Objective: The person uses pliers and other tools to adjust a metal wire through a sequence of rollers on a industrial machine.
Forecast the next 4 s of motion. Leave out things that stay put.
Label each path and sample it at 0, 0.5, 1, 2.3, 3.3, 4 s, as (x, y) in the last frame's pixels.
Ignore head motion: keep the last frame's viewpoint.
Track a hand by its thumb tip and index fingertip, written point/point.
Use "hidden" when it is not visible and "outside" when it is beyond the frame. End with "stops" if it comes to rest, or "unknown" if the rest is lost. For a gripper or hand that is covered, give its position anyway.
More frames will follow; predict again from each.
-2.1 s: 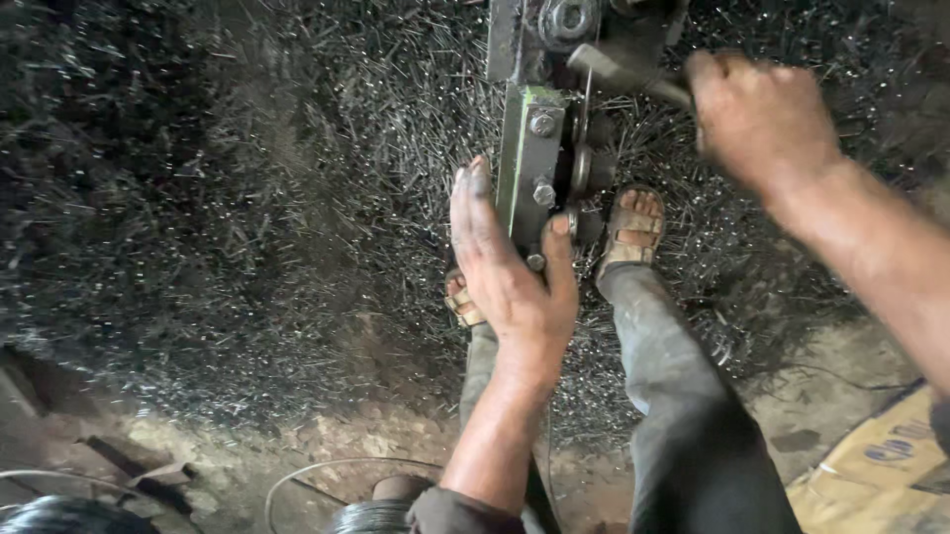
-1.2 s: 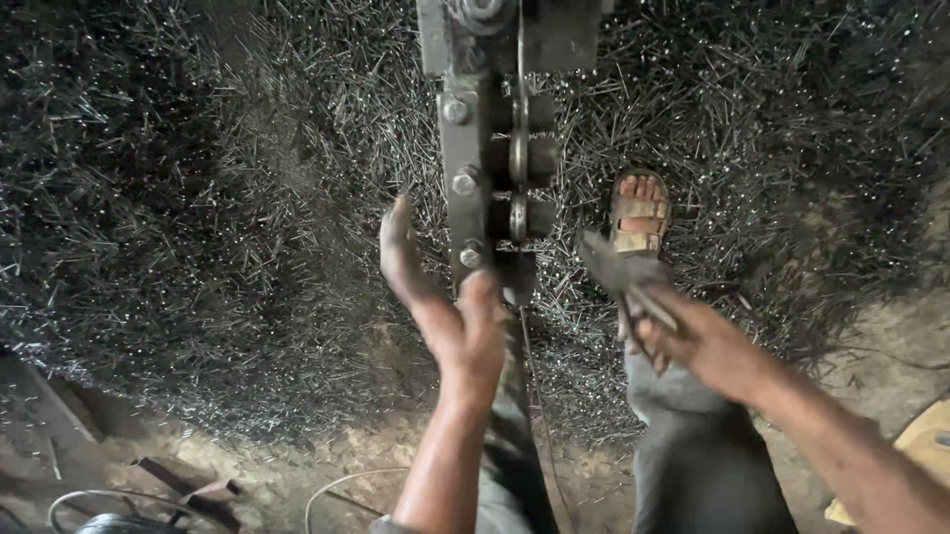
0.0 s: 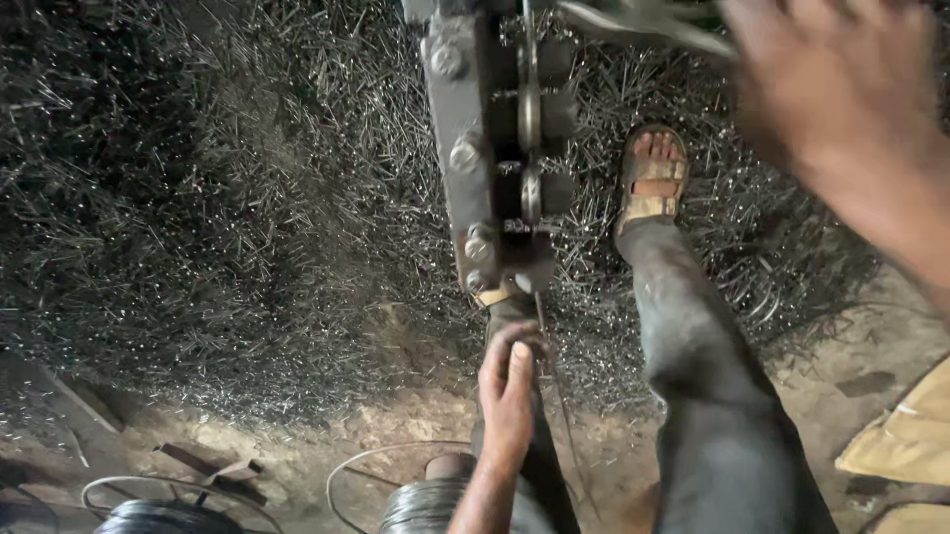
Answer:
metal pliers: (661, 22) (608, 376) (572, 410) (589, 370) (637, 368) (618, 380)
metal wire: (545, 341) (560, 360) (527, 408) (526, 364) (565, 396) (578, 371)
left hand: (526, 348)/(535, 331) (556, 383)/(574, 381) (521, 383)/(548, 382) (441, 344)/(476, 291) (478, 431)/(468, 335) (539, 388)/(545, 341)
right hand: (757, 70)/(743, 39) (643, 397)/(621, 327) (622, 426)/(617, 389) (626, 404)/(606, 340) (678, 419)/(655, 352) (678, 417)/(668, 365)

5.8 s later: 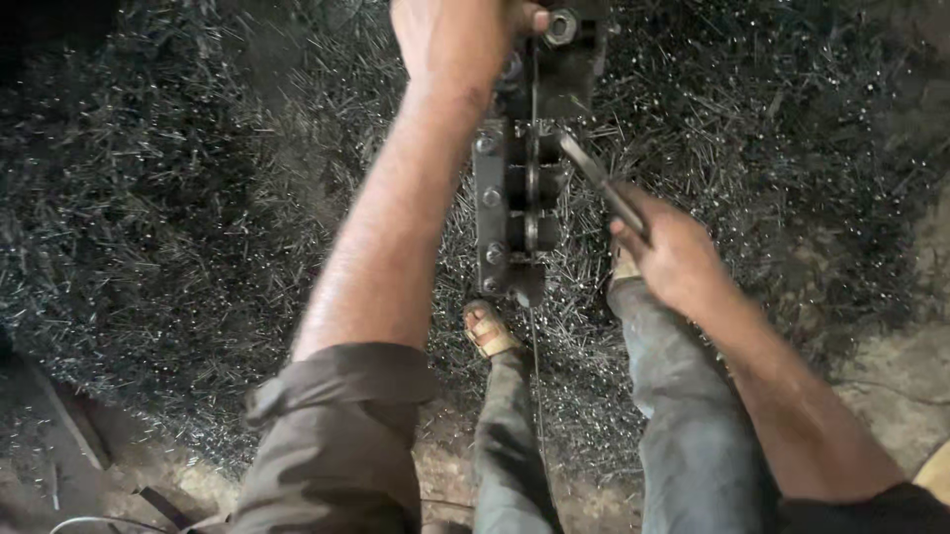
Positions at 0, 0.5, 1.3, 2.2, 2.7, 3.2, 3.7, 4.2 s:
metal pliers: (604, 185) (588, 334) (575, 320) (549, 343) (645, 272) (558, 100) (574, 95) (581, 113)
metal wire: (534, 356) (527, 360) (541, 360) (536, 327) (517, 345) (511, 337) (482, 376) (499, 386)
left hand: (535, 25)/(498, 26) (486, 317)/(500, 303) (518, 306)/(543, 316) (515, 309)/(521, 294) (514, 361)/(532, 358) (509, 354)/(527, 351) (581, 383)/(556, 336) (565, 121)/(595, 104)
right hand: (612, 224)/(617, 187) (632, 343)/(609, 301) (600, 357)/(601, 307) (548, 378)/(554, 334) (664, 297)/(675, 272) (624, 120)/(633, 107) (611, 140)/(617, 104) (651, 135)/(629, 121)

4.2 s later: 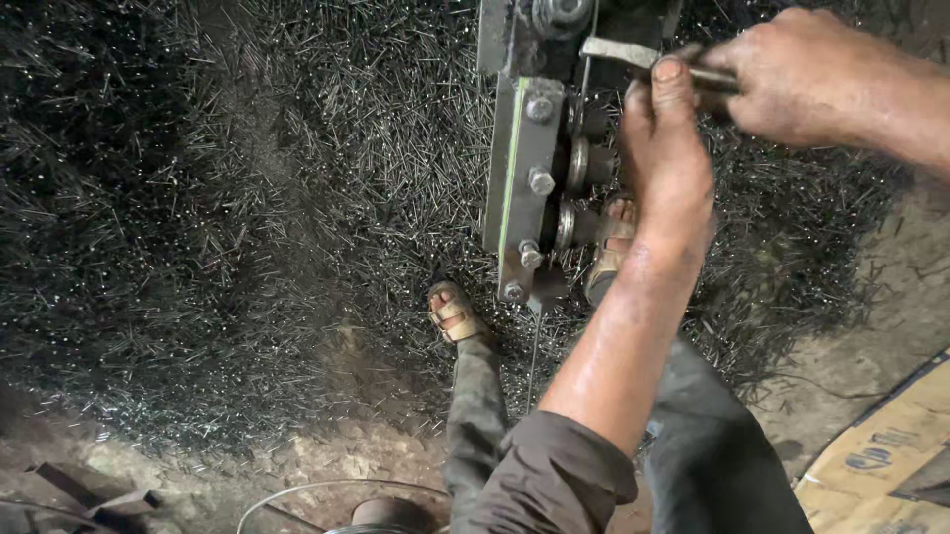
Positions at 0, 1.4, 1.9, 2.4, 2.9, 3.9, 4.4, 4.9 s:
metal pliers: (665, 64) (741, 98) (677, 143) (630, 347) (619, 349) (603, 367) (594, 369) (602, 359)
metal wire: (534, 356) (587, 352) (587, 352) (593, 361) (583, 372) (571, 371) stops
left hand: (670, 67)/(691, 54) (610, 93)/(547, 4) (633, 66)/(569, 10) (554, 356)/(567, 325) (567, 379)/(571, 320) (561, 367)/(562, 346) (569, 352)/(573, 352) (566, 353)/(556, 309)
right hand: (730, 99)/(701, 82) (776, 176)/(749, 102) (696, 226)/(678, 189) (683, 385)/(646, 332) (679, 383)/(658, 331) (638, 392)/(642, 352) (611, 404)/(614, 374) (648, 380)/(628, 328)

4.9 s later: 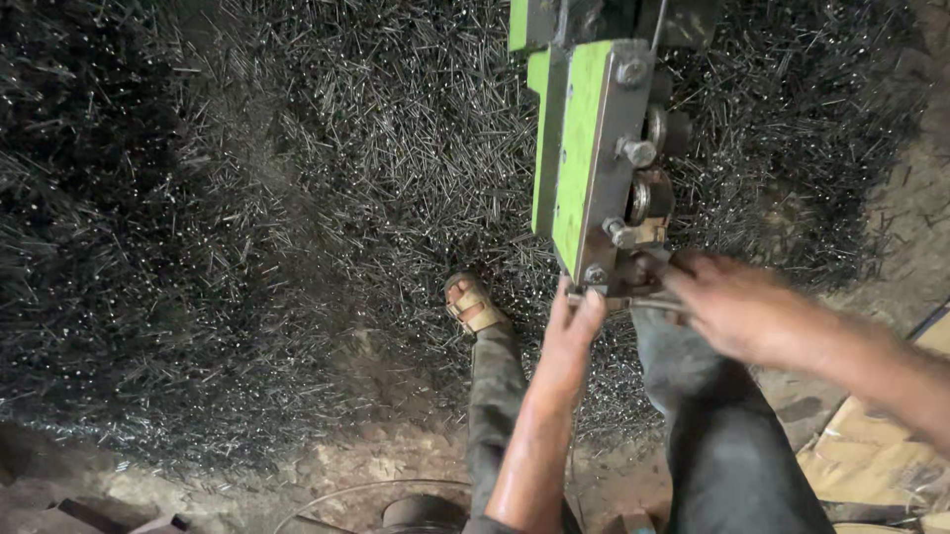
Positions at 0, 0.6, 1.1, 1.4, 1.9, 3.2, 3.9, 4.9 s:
metal pliers: (631, 301) (639, 274) (623, 296) (596, 313) (584, 307) (603, 265) (536, 139) (513, 141)
metal wire: (601, 309) (602, 296) (586, 306) (566, 304) (576, 279) (691, 239) stops
hex bolt: (640, 153) (640, 153) (640, 153) (640, 153) (640, 153) (527, 6) (553, 47) (570, 58)
left hand: (595, 296)/(576, 257) (596, 251)/(606, 268) (585, 285)/(591, 284) (571, 311)/(567, 288) (575, 291)/(561, 267) (477, 29)/(461, 27) (551, 143)/(499, 100) (532, 97)/(509, 100)
right hand: (681, 316)/(654, 267) (659, 292)/(655, 276) (646, 321)/(647, 307) (611, 335)/(606, 298) (576, 329)/(575, 307) (623, 293)/(629, 283) (520, 229)/(486, 188) (470, 224)/(414, 189)

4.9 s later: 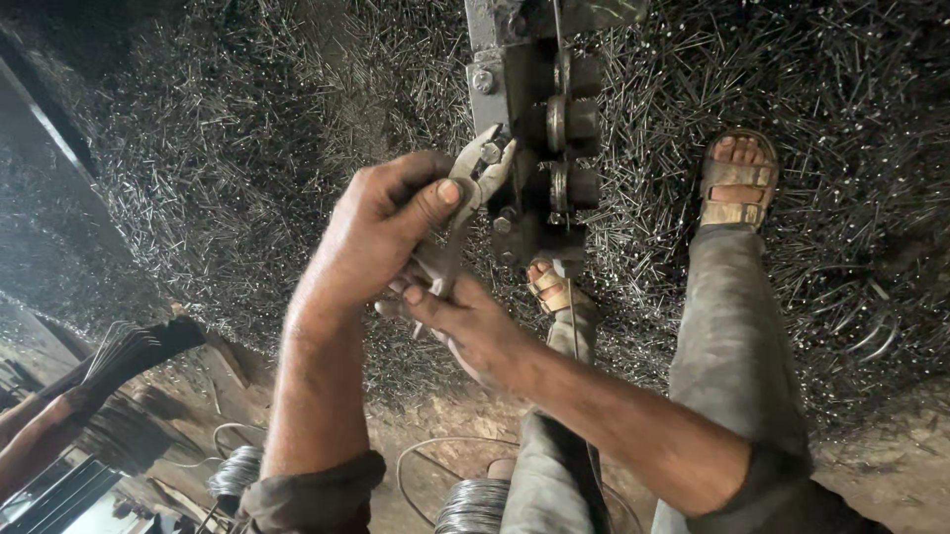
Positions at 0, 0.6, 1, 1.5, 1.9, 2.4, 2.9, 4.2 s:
metal pliers: (460, 215) (460, 221) (466, 215) (481, 216) (505, 282) (471, 268) (464, 276) (620, 174)
hex bolt: (490, 153) (479, 158) (469, 151) (466, 125) stops
hex bolt: (502, 224) (502, 224) (502, 224) (491, 214) (483, 207) (472, 196) (467, 215) (456, 201)
left hand: (459, 188)/(458, 179) (452, 191)/(456, 192) (454, 182)/(464, 191) (430, 198)/(427, 172) (468, 203)/(459, 185) (474, 198)/(468, 179) (470, 193)/(463, 186) (463, 206)/(441, 176)
right hand: (411, 290)/(387, 250) (402, 277)/(369, 245) (429, 265)/(393, 271) (515, 307)/(455, 259) (543, 363)/(502, 300) (474, 363)/(437, 294) (443, 327)/(409, 326) (673, 200)/(671, 166)

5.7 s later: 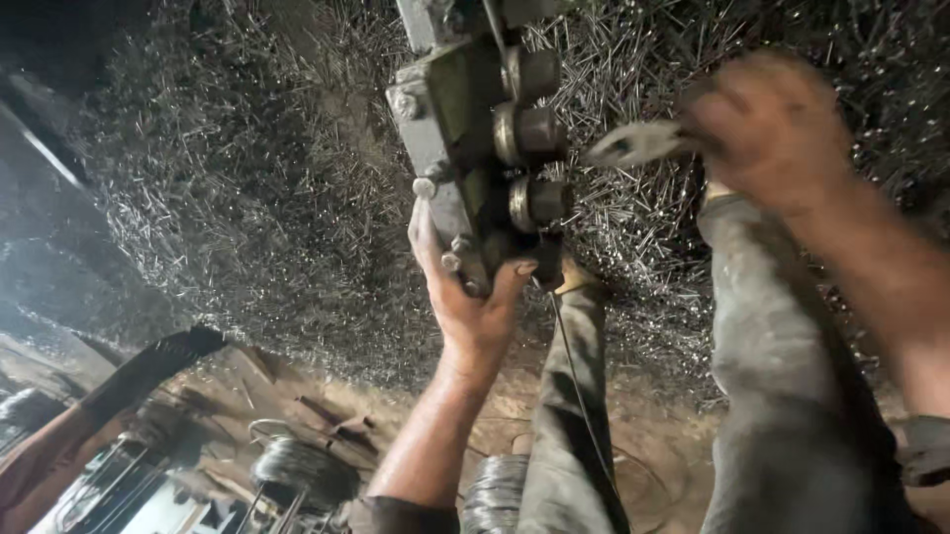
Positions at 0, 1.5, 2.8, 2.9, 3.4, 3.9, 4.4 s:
metal pliers: (661, 142) (730, 199) (680, 202) (734, 211) (698, 215) (720, 99) (663, 326)
metal wire: (566, 344) (566, 344) (566, 344) (566, 344) (560, 351) (552, 366) (501, 394)
left hand: (532, 261)/(421, 205) (477, 244)/(387, 170) (517, 288)/(414, 221) (535, 307)/(483, 254) (582, 356)/(597, 357) (575, 372)/(593, 374) (512, 370)/(533, 316)
right hand: (692, 146)/(688, 105) (724, 215)/(741, 200) (675, 228)/(693, 202) (688, 256)/(701, 226) (727, 269)/(726, 260) (753, 186)/(753, 117) (710, 372)/(669, 321)

